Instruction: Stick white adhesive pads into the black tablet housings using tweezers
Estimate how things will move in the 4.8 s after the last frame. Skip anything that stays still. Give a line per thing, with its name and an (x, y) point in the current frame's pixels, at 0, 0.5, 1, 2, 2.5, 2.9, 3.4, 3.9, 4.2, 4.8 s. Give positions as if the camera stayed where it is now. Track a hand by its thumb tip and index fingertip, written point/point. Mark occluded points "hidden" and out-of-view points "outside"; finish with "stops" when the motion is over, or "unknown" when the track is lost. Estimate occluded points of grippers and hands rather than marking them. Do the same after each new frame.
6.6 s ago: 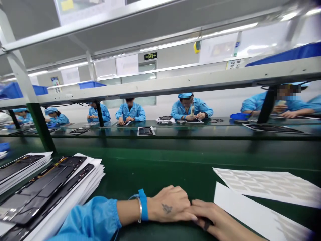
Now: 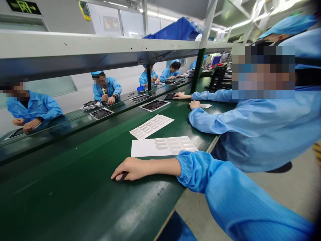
black tweezers: (123, 176) (124, 178) (125, 176) hidden hidden hidden (189, 139) (172, 136) (169, 137) (166, 137)
black tablet housing on white sheet: (154, 105) (154, 105) (154, 105) (146, 111) (138, 116) (110, 164) (115, 220) (122, 228) stops
right hand: (119, 181)/(112, 180) (119, 182)/(111, 182) (119, 181)/(111, 183) (138, 117)/(138, 115) (128, 123)/(128, 121) (125, 173)/(127, 176) (183, 123)/(179, 138) (166, 138)/(168, 141) (163, 137)/(167, 144) (160, 138)/(167, 145)

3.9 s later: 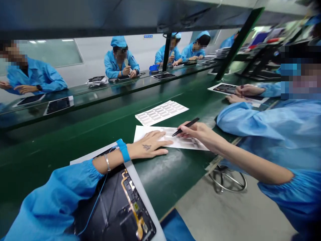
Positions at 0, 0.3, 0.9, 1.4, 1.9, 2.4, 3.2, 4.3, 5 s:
black tweezers: (186, 127) (181, 127) (178, 126) (183, 118) (125, 133) (114, 140) (113, 141) (115, 141) (112, 149)
black tablet housing on white sheet: (115, 208) (115, 208) (115, 208) (115, 208) (127, 203) (132, 204) (133, 205) (130, 203) (129, 202)
white adhesive pad: hidden hidden (170, 137) (162, 127) (115, 153) (107, 157) (106, 158) (107, 157) (103, 159)
left hand: (167, 152)/(172, 141) (169, 152)/(174, 144) (168, 152)/(174, 144) (168, 154)/(175, 144) (96, 153)/(101, 153) (96, 161)/(104, 163) stops
right hand: (178, 127)/(178, 131) (174, 126)/(176, 134) (170, 126)/(176, 135) (175, 118)/(177, 124) (116, 136)/(125, 139) (107, 142)/(115, 146) (105, 142)/(116, 148) (107, 143)/(116, 147) (104, 153)/(106, 156)

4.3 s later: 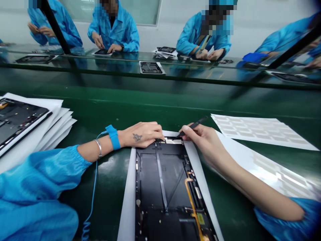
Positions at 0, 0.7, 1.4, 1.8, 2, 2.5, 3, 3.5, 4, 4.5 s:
black tweezers: (190, 129) (185, 136) (207, 131) (204, 132) (204, 132) (204, 133) (201, 132) (166, 141) (169, 143) (181, 153)
left hand: (154, 136)/(163, 141) (155, 136)/(161, 141) (156, 138)/(165, 140) (157, 138)/(168, 141) (158, 139)/(168, 142) (165, 140)/(179, 142) (157, 142)/(164, 144) (155, 141)/(156, 144) (156, 142)/(159, 146) (156, 141)/(160, 144)
right hand: (181, 125)/(182, 134) (174, 135)/(171, 138) (197, 129)/(194, 135) (192, 131)/(192, 138) (193, 130)/(193, 140) (194, 131)/(188, 136) (186, 134)/(180, 136) (171, 141)/(169, 146) (175, 141)/(173, 145) (180, 151)/(169, 147)

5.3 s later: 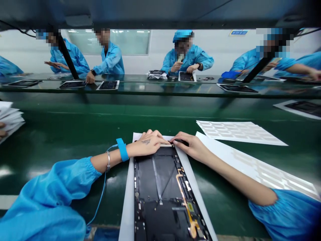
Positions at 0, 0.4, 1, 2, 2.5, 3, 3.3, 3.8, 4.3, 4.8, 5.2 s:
black tweezers: (180, 141) (179, 144) (187, 137) (184, 137) (206, 105) (227, 115) (250, 127) outside outside outside outside
black tablet housing on white sheet: (161, 189) (161, 190) (155, 177) (133, 100) stops
black tablet housing on white sheet: (304, 108) (304, 108) (304, 108) (304, 108) (235, 103) (221, 106) (170, 115) (167, 184) (171, 179) stops
left hand: (156, 143)/(167, 145) (149, 141)/(160, 146) (154, 137)/(149, 139) (169, 171)/(176, 155) unknown
right hand: (174, 142)/(170, 144) (174, 145)/(169, 147) (180, 133)/(176, 137) (179, 135)/(175, 139) (203, 108)/(205, 105) (202, 108)/(204, 105) (189, 127)/(183, 130) outside/(290, 167) (319, 186)/(305, 182) (310, 174)/(298, 182) (301, 171)/(296, 181)

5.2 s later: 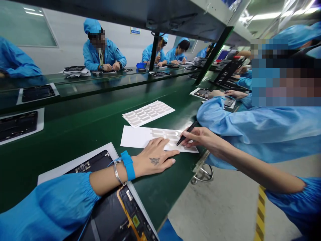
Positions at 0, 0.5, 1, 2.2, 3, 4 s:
black tweezers: (187, 133) (186, 134) (179, 129) (99, 143) (100, 143) (94, 157)
black tablet housing on white sheet: (105, 206) (105, 206) (103, 230) (104, 217) stops
white adhesive pad: (173, 146) (172, 146) (158, 142) (95, 164) (97, 163) (93, 164)
left hand: (174, 160)/(178, 152) (173, 159)/(179, 151) (109, 152)/(114, 144) (71, 174)/(89, 170) (70, 174)/(90, 167) (73, 175)/(90, 167)
right hand: (179, 133)/(181, 138) (179, 133)/(181, 139) (171, 126)/(172, 134) (89, 148)/(103, 150) (90, 147)/(102, 150) (84, 164)/(88, 166)

